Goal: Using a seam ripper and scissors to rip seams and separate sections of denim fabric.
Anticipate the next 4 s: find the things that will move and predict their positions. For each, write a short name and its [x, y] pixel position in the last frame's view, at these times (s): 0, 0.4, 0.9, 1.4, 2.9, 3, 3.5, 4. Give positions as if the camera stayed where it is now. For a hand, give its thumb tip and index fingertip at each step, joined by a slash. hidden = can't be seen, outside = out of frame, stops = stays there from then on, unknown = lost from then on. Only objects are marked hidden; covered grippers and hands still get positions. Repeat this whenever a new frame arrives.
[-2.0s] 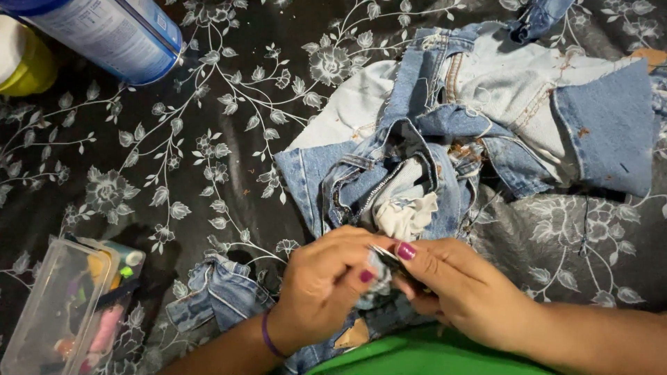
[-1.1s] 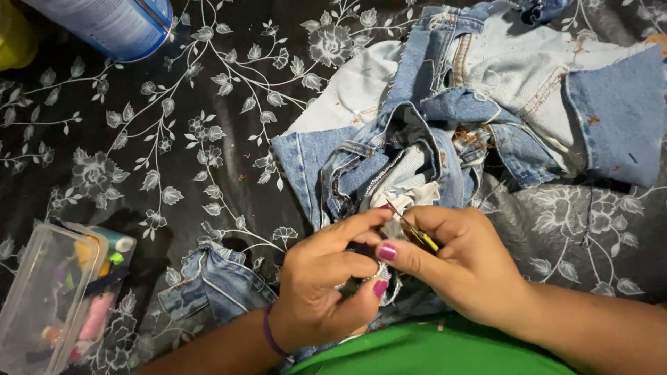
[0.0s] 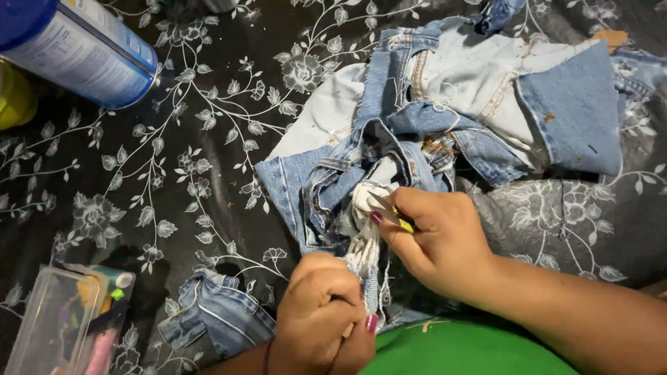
cut-up blue denim jeans with white pocket lining: [412, 172] [410, 174] [405, 171] [404, 170] [402, 167] [402, 167] [405, 162] [403, 161]
yellow-handled thread snips: [401, 221] [398, 236] [382, 253] [383, 255] [374, 251] [384, 243] [381, 226] [376, 231]
left hand: [366, 312]/[356, 322] [375, 302]/[342, 299] [375, 299]/[352, 312] [372, 294]/[348, 319] [369, 285]/[328, 320] [366, 282]/[323, 319] [372, 291]/[345, 325] [389, 304]/[360, 329]
right hand: [386, 224]/[404, 231] [368, 240]/[406, 256] [358, 266]/[406, 272] [361, 262]/[409, 265] [351, 270]/[342, 249] [355, 256]/[362, 255] [352, 236]/[357, 239] [350, 240]/[359, 243]

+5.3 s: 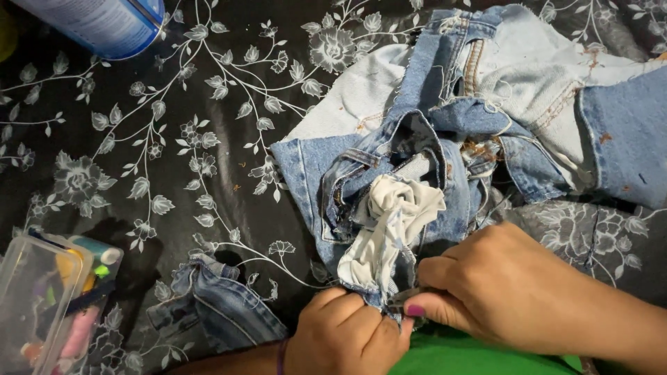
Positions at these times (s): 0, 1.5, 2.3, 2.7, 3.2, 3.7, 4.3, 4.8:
cut-up blue denim jeans with white pocket lining: [443, 167] [445, 166] [450, 173] [455, 170] [455, 179] [450, 178] [450, 171] [447, 171]
yellow-handled thread snips: [419, 295] [415, 297] [421, 291] [416, 306] [427, 292] [423, 300] [428, 300] [426, 338]
left hand: [412, 316]/[374, 342] [408, 312]/[380, 346] [423, 325]/[384, 351] [410, 335]/[386, 358] [430, 342]/[411, 355] [421, 337]/[414, 344] [402, 292]/[375, 259] [417, 269]/[380, 272]
right hand: [407, 307]/[444, 300] [406, 307]/[450, 302] [408, 307]/[451, 310] [414, 315]/[455, 315] [420, 310]/[462, 289] [420, 315]/[454, 291] [424, 324]/[453, 293] [417, 357]/[436, 312]

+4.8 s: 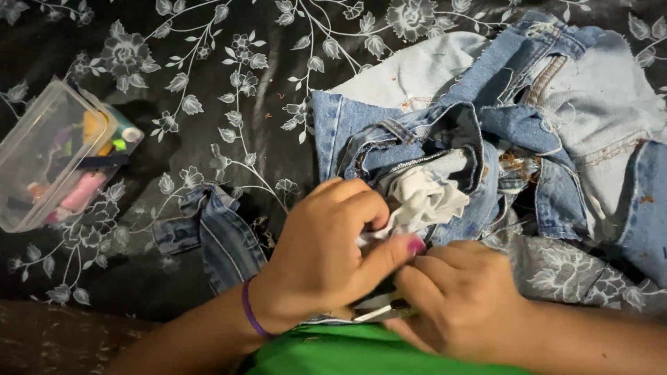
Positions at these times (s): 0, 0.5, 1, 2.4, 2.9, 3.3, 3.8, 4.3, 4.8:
yellow-handled thread snips: [396, 308] [394, 324] [389, 342] [411, 285] [420, 296] [427, 302] [445, 262] [411, 281] [415, 285]
left hand: [415, 240]/[378, 233] [382, 201]/[344, 225] [366, 188]/[336, 215] [347, 236]/[360, 237] [350, 223]/[361, 226] [344, 226]/[363, 223] [365, 279]/[366, 238] [367, 279]/[362, 237] [369, 275]/[352, 244]
right hand: [381, 319]/[414, 291] [374, 293]/[413, 305] [375, 310]/[409, 317] [404, 266]/[416, 263] [425, 293]/[433, 280] [419, 286]/[434, 284] [415, 262]/[442, 297] [396, 260]/[426, 329] [400, 256]/[423, 319]

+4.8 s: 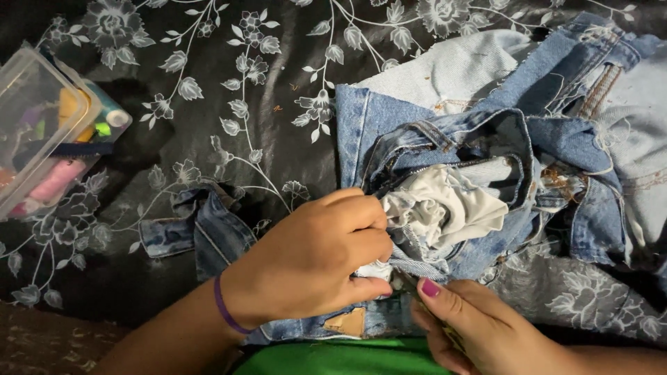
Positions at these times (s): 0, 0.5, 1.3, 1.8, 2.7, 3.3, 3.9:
cut-up blue denim jeans with white pocket lining: [519, 177] [523, 177] [519, 179] [521, 176] [517, 176] [521, 177] [554, 177]
yellow-handled thread snips: [432, 307] [433, 310] [410, 286] [409, 283] [408, 282] [444, 265] [507, 258]
left hand: [387, 296]/[372, 263] [391, 289]/[371, 268] [396, 287]/[379, 263] [395, 287]/[380, 263] [393, 278]/[378, 261] [396, 278]/[380, 264] [405, 295]/[391, 283]
right hand: [418, 275]/[440, 344] [416, 274]/[443, 335] [415, 279]/[442, 334] [412, 286]/[450, 322] [412, 281]/[442, 326] [428, 265]/[433, 253] [464, 259]/[505, 281]

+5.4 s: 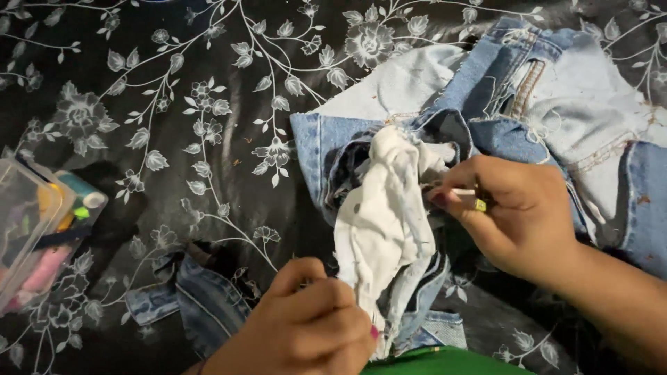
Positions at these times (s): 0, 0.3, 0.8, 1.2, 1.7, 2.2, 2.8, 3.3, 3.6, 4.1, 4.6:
cut-up blue denim jeans with white pocket lining: [471, 182] [471, 182] [462, 179] [460, 175] [473, 182] [476, 180] [472, 175] [471, 180] [460, 189] [459, 182] [459, 174]
yellow-handled thread snips: [471, 200] [471, 212] [420, 249] [436, 253] [437, 259] [447, 198] [448, 222] [422, 202] [420, 204] [475, 215] [421, 280]
left hand: [372, 318]/[354, 346] outside/[335, 321] [353, 272]/[344, 269] [329, 263]/[328, 254] [356, 324]/[371, 303] [371, 302]/[366, 306] [367, 285]/[324, 304] [379, 302]/[336, 337] [391, 341]/[379, 359] [380, 315]/[356, 331] [374, 310]/[372, 316]
right hand: [447, 196]/[448, 196] [431, 227]/[428, 221] [408, 253]/[390, 225] [431, 256]/[405, 237] [434, 269]/[412, 246] [414, 200]/[424, 215] [428, 233]/[421, 225] [391, 204]/[420, 217] [396, 200]/[432, 217] [444, 231]/[447, 216] [407, 305]/[423, 297]

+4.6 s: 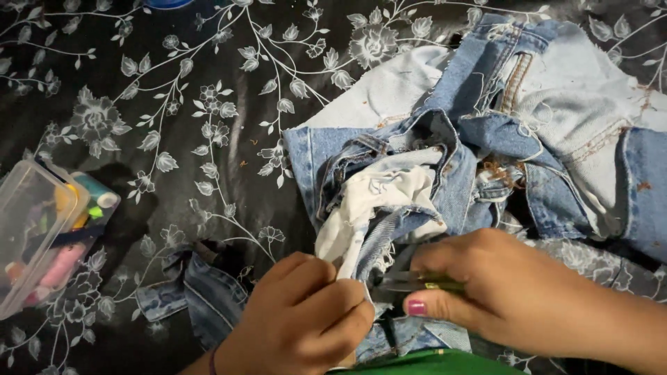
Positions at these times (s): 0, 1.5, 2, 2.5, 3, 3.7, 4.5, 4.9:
yellow-handled thread snips: [422, 282] hidden hidden hidden hidden [445, 277] [433, 303] [413, 296]
left hand: [373, 311]/[371, 317] [382, 308]/[364, 334] [381, 322]/[369, 317] [382, 314]/[367, 335] [380, 303]/[348, 327] [371, 307]/[358, 307] [364, 297]/[379, 287] [342, 279]/[334, 267]
right hand: [407, 307]/[425, 299] [390, 284]/[416, 296] [398, 280]/[435, 297] [386, 288]/[419, 303] [400, 262]/[427, 292] [405, 306]/[416, 297] [396, 323]/[396, 330] [403, 276]/[396, 323]

